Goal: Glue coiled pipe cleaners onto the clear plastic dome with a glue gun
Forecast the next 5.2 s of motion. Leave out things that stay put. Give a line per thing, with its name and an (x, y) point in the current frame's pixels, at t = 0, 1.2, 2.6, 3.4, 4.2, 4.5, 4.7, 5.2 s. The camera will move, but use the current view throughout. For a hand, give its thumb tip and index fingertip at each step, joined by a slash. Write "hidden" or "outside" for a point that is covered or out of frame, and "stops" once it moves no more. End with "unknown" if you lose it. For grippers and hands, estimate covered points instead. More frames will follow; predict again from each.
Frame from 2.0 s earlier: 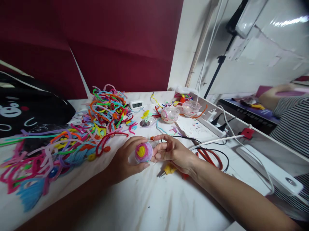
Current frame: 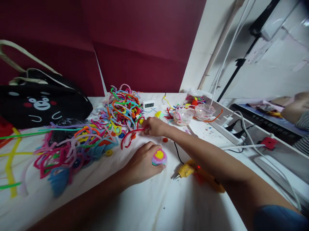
red pipe cleaner: (131, 132) (176, 135) (174, 153) (170, 151) (169, 150) (171, 148) (171, 151) (172, 147)
left hand: (160, 165)/(163, 151) (162, 146)/(158, 132) (141, 149)/(139, 155) (141, 150)/(141, 153) (139, 149)/(138, 150) (144, 153)/(144, 155) (145, 154)/(146, 157) (141, 149)/(141, 151)
right hand: (145, 131)/(143, 129) (188, 141)/(187, 147) (200, 158)/(203, 163) (199, 153)/(197, 157) (201, 151)/(197, 154) (199, 144)/(197, 146) stops

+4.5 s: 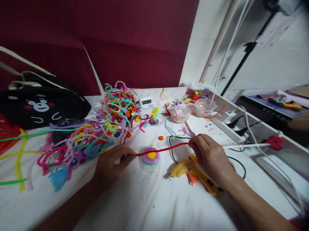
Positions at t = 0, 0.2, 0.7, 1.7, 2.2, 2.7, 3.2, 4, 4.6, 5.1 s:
red pipe cleaner: (161, 150) (161, 153) (161, 147) (188, 163) (183, 196) (190, 193) stops
yellow hot glue gun: (190, 167) (190, 167) (190, 167) (190, 167) (190, 167) (188, 167) (197, 149) (194, 151) (192, 154) (192, 154)
left hand: (133, 154)/(134, 156) (135, 156)/(136, 158) (130, 151)/(130, 152) (161, 153)/(155, 137) (156, 166)/(148, 144) (153, 170)/(150, 145) (153, 168)/(147, 140) (154, 168)/(151, 145) (154, 168)/(151, 146) (153, 168)/(152, 147)
right hand: (191, 144)/(190, 147) (190, 145)/(189, 148) (192, 146)/(190, 148) (195, 171)/(194, 181) (181, 191)/(178, 185) (198, 182)/(197, 176) (204, 168)/(206, 159) (190, 163)/(188, 154) (190, 166)/(185, 158) (189, 167)/(187, 160)

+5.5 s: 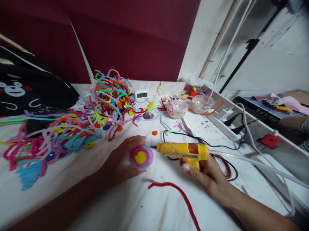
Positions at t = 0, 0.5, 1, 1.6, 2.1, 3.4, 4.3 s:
clear plastic dome with colorful pipe cleaner coils: (141, 156) (140, 155) (141, 157) (139, 155) (137, 151) (137, 152) (133, 145)
yellow hot glue gun: (187, 152) (189, 153) (190, 154) (191, 155) (191, 157) (192, 157) (189, 147)
left hand: (144, 166)/(144, 143) (144, 165)/(143, 142) (144, 166)/(145, 144) (144, 166)/(143, 143) (143, 164)/(140, 138) (143, 165)/(140, 140) (141, 159)/(133, 132)
right hand: (184, 166)/(182, 159) (186, 167)/(184, 161) (186, 169)/(184, 158) (187, 168)/(185, 158) (188, 171)/(184, 160) (189, 174)/(186, 164) (186, 161)/(186, 153)

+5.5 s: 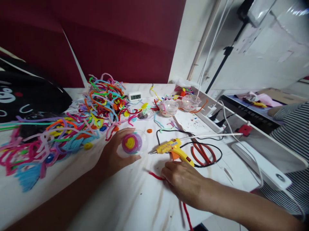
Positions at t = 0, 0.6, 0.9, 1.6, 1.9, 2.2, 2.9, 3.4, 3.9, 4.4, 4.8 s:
clear plastic dome with colorful pipe cleaner coils: (131, 143) (133, 146) (136, 150) (140, 155) (141, 157) stops
red pipe cleaner: (179, 194) (182, 184) (179, 150) (166, 140) (167, 143) (164, 143) (162, 145) (162, 149) (161, 151) (160, 151) (153, 148)
left hand: (139, 155)/(133, 133) (139, 157)/(135, 135) (140, 159)/(138, 138) (143, 163)/(142, 143) (145, 164)/(143, 144) stops
right hand: (168, 179)/(166, 182) (176, 176)/(166, 176) (170, 147)/(164, 144) (168, 143)/(163, 146) (167, 147)/(163, 146) (167, 148)/(163, 147) (166, 150)/(162, 150) (164, 152)/(162, 155) (163, 155)/(158, 157) (162, 158)/(153, 149) (162, 159)/(152, 150)

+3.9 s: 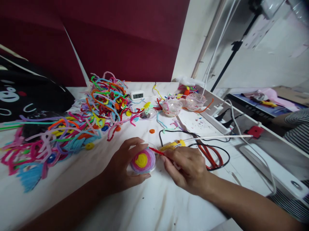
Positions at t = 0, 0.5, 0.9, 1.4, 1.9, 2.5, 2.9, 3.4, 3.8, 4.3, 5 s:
red pipe cleaner: (165, 155) (164, 156) (156, 152) (155, 153) (160, 157) (154, 153) (158, 160) (156, 158) (153, 162) (148, 176) (148, 181)
left hand: (147, 170)/(147, 146) (146, 170)/(146, 147) (147, 170)/(147, 147) (147, 171)/(148, 149) (147, 170)/(146, 147) (146, 163)/(143, 145) (145, 162)/(144, 145) (146, 160)/(144, 145) (145, 162)/(144, 148) stops
right hand: (166, 159)/(161, 161) (166, 162)/(156, 152) (166, 162)/(155, 153) (164, 164)/(153, 153) (162, 163)/(154, 150) (159, 167)/(153, 155) (157, 167)/(151, 155) (154, 165)/(149, 155) (151, 167)/(147, 167) (152, 171)/(142, 157) (150, 180)/(143, 157)

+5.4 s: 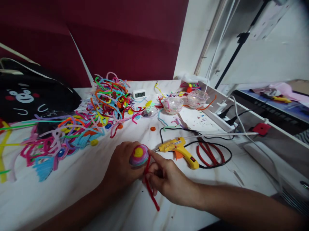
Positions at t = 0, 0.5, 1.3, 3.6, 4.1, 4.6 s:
clear plastic dome with colorful pipe cleaner coils: (139, 156) (138, 158) (138, 159) (134, 153) (133, 155) (136, 155)
red pipe cleaner: (146, 176) (145, 178) (144, 180) (159, 176) (158, 182) (158, 177)
yellow hot glue gun: (178, 146) (178, 146) (178, 146) (175, 149) (182, 135) (184, 132)
left hand: (144, 161)/(141, 148) (142, 163)/(140, 149) (142, 166)/(140, 150) (143, 164)/(128, 139) (145, 167)/(131, 142) (145, 173)/(133, 143)
right hand: (146, 178)/(140, 157) (145, 179)/(139, 155) (144, 180)/(141, 153) (180, 157)/(181, 158) (189, 142)/(184, 145) (172, 144)/(168, 143)

